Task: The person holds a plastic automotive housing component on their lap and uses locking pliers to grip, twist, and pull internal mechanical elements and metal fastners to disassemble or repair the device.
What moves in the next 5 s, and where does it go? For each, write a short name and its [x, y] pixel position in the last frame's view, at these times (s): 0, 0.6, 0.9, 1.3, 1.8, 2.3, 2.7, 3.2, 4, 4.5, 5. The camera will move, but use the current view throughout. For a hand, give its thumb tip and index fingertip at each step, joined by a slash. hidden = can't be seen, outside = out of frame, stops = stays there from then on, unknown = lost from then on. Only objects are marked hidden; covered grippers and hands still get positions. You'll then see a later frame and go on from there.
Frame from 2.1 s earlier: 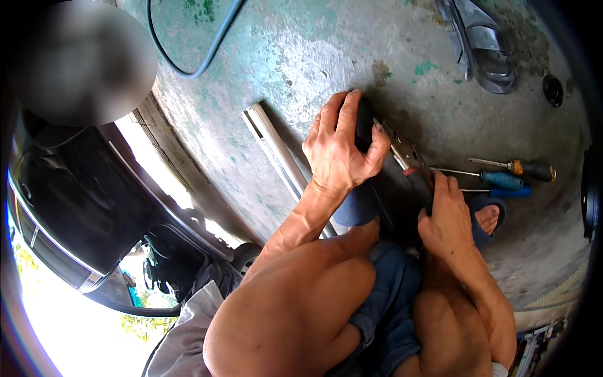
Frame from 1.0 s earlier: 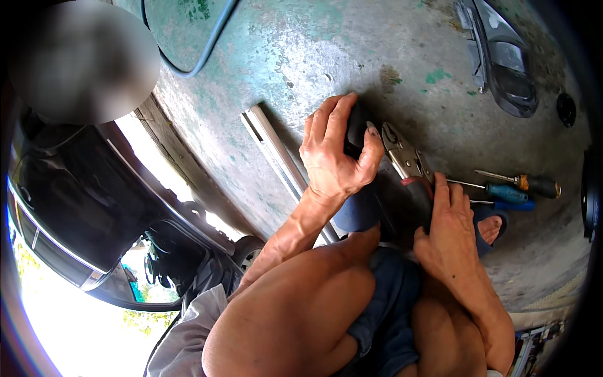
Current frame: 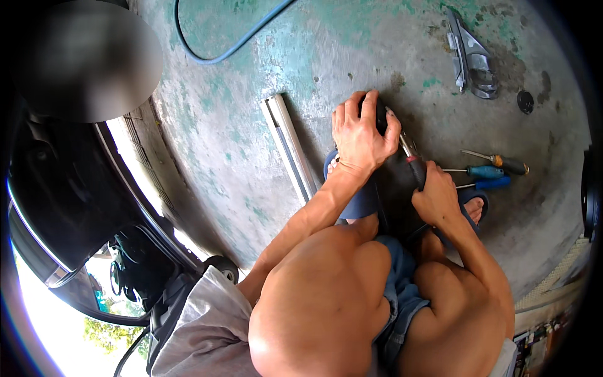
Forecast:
black plastic automotive housing: [379, 117] [380, 116] [379, 114] [374, 112] [369, 112] [365, 116] [364, 116] [368, 106] [352, 108] stops
locking pliers with red and black grip: [413, 158] [414, 155] [412, 154] [410, 153] [409, 154] [406, 159] [406, 160] [406, 152] [398, 145] [398, 133] [399, 142]
left hand: [386, 113]/[374, 93] [388, 112]/[376, 93] [387, 112]/[374, 93] [382, 108]/[371, 90] [378, 108]/[369, 91] [370, 106]/[363, 96] [367, 104]/[359, 96] [380, 94]/[355, 85] [367, 91]/[344, 92] [363, 87]/[343, 88] [357, 84]/[342, 87]
right hand: [424, 189]/[428, 172] [423, 185]/[427, 171] [424, 182]/[426, 171] [423, 179]/[426, 166] [411, 176]/[421, 158] [418, 189]/[421, 172] [417, 195]/[423, 177] [426, 197]/[428, 176] [424, 185]/[418, 160] [417, 162]/[408, 134] [414, 174]/[409, 147]

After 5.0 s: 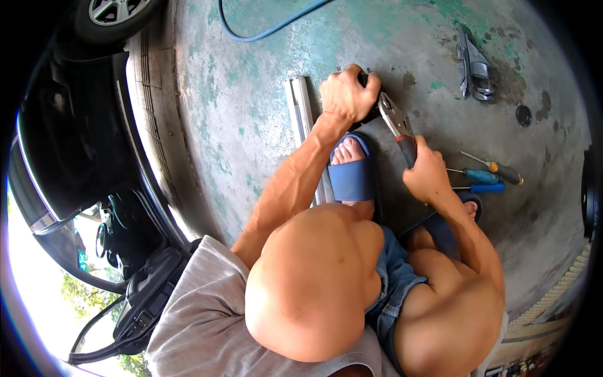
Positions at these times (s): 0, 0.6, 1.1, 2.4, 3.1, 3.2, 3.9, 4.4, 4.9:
black plastic automotive housing: [365, 95] [358, 96] [357, 99] [384, 100] [408, 114] [405, 109] [398, 117] [394, 126] [386, 133]
locking pliers with red and black grip: [403, 135] [399, 134] [397, 126] [416, 145] [447, 156] [447, 155] [452, 168] [451, 167] [442, 169]
left hand: [373, 76]/[359, 78] [366, 74]/[354, 75] [364, 76]/[356, 76] [386, 66]/[388, 71] [411, 77]/[420, 86] [412, 72]/[421, 80] [385, 148]/[423, 85] [381, 164]/[409, 81] [380, 162]/[406, 96]
right hand: [414, 166]/[412, 141] [414, 168]/[413, 144] [414, 148]/[410, 123] [430, 182]/[435, 160] [458, 193]/[460, 161] [453, 192]/[457, 157] [455, 180]/[459, 152] [461, 163]/[465, 146] [445, 182]/[455, 163]

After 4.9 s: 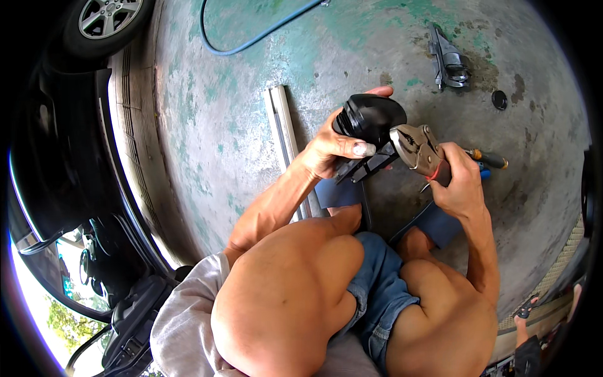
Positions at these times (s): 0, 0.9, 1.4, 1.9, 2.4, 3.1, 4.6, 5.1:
black plastic automotive housing: [369, 130] [360, 130] [382, 118] [390, 115] [384, 113] [388, 104] [397, 102] [400, 104]
locking pliers with red and black grip: [428, 162] [421, 168] [439, 160] [449, 157] [425, 157] [414, 148] [417, 149] [433, 150]
left hand: [367, 156]/[385, 94] [352, 154]/[369, 89] [357, 140]/[405, 85] [395, 147]/[406, 80] [387, 137]/[390, 76] [386, 131]/[397, 80] [395, 127]/[410, 76] [404, 126]/[418, 70]
right hand: [432, 175]/[439, 154] [431, 183]/[435, 166] [452, 175]/[454, 152] [448, 169]/[452, 150] [422, 189]/[426, 170] [407, 182]/[411, 169] [411, 181]/[414, 164] [426, 175]/[431, 158]

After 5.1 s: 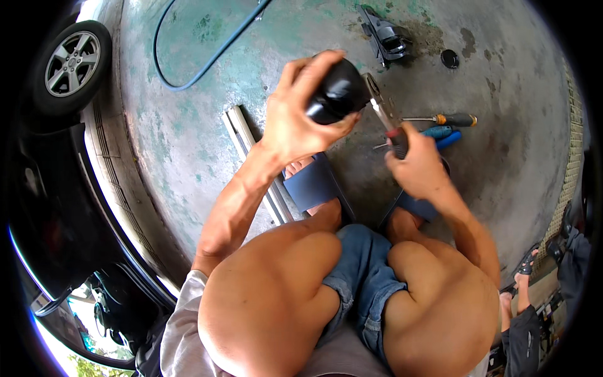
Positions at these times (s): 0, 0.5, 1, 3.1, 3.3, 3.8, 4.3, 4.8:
black plastic automotive housing: [336, 92] [338, 117] [342, 84] [277, 114] [267, 109] [294, 122] [286, 111] [288, 111]
locking pliers with red and black grip: [392, 127] [400, 145] [385, 127] [339, 131] [331, 123] [354, 153] [352, 138] [319, 146]
left hand: [349, 113]/[343, 55] [329, 140]/[346, 79] [343, 109]/[344, 52] [268, 127]/[282, 79] [253, 122]/[273, 73] [277, 139]/[307, 90] [276, 128]/[303, 80] [270, 129]/[301, 84]
right hand: [391, 154]/[392, 136] [406, 156]/[404, 130] [380, 158]/[385, 144] [373, 148]/[367, 127] [379, 143]/[370, 131] [388, 172]/[373, 152] [386, 154]/[371, 137] [381, 149]/[367, 137]

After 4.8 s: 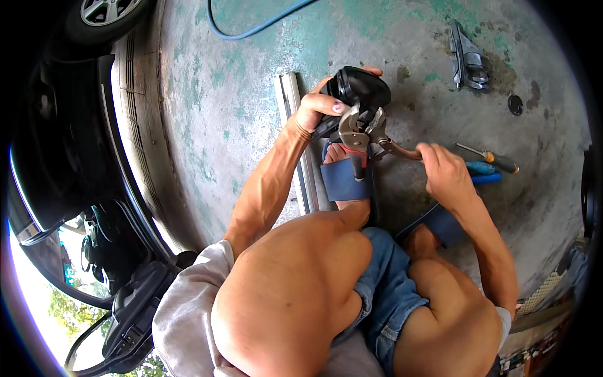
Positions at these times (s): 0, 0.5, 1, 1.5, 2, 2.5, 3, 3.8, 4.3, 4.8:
black plastic automotive housing: [355, 96] [365, 98] [370, 91] [350, 85] [348, 92] [355, 84] [371, 118] [370, 125] [396, 131] [384, 126]
locking pliers with red and black grip: [369, 140] [392, 152] [392, 150] [426, 134] [470, 143] [435, 152] [425, 157] [414, 154] [423, 156] [414, 154]
left hand: [335, 110]/[372, 73] [361, 116]/[383, 68] [380, 124]/[375, 58] [371, 117]/[349, 45] [338, 82]/[355, 77] [368, 116]/[345, 44] [373, 138]/[373, 68] [373, 134]/[367, 89] [385, 147]/[399, 97] [380, 152]/[380, 92]
right hand: [428, 165]/[420, 148] [390, 172]/[408, 128] [393, 180]/[399, 134] [425, 143]/[430, 110] [497, 193]/[445, 117] [430, 209]/[415, 152] [420, 197]/[428, 136] [419, 186]/[431, 131] [421, 176]/[432, 154] [418, 177]/[426, 151]

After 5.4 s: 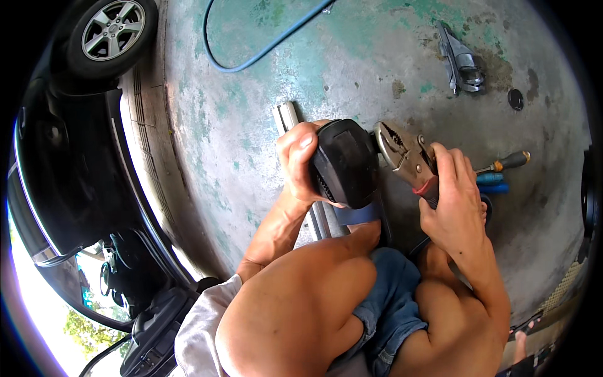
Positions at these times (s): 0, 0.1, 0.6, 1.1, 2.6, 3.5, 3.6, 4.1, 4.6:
black plastic automotive housing: [344, 163] [337, 167] [337, 161] [336, 160] [365, 130] [366, 138] [364, 142] [366, 145] [385, 118]
locking pliers with red and black grip: [419, 172] [413, 176] [413, 171] [415, 169] [404, 158] [413, 176] [412, 180] [415, 182] [426, 158]
left hand: [355, 182]/[319, 135] [318, 162]/[323, 134] [290, 147]/[310, 131] [301, 141]/[313, 123] [379, 155]/[350, 97] [371, 158]/[372, 109] [365, 158]/[373, 116] [360, 152]/[381, 131] [389, 147]/[389, 94]
right hand: [431, 196]/[435, 145] [431, 198]/[433, 142] [422, 198]/[431, 142] [424, 195]/[433, 138] [405, 175]/[409, 160] [414, 197]/[418, 178] [414, 199]/[417, 180] [417, 200]/[419, 174] [422, 182]/[425, 167]

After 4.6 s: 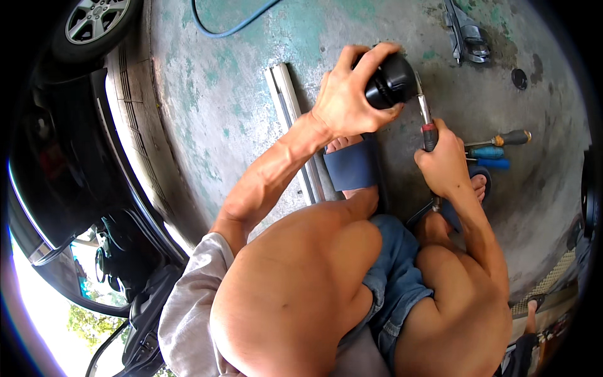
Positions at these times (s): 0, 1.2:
black plastic automotive housing: [387, 81] [364, 107]
locking pliers with red and black grip: [428, 127] [413, 150]
left hand: [390, 111]/[393, 56] [354, 113]/[399, 79]
right hand: [423, 151]/[427, 136] [427, 175]/[431, 130]

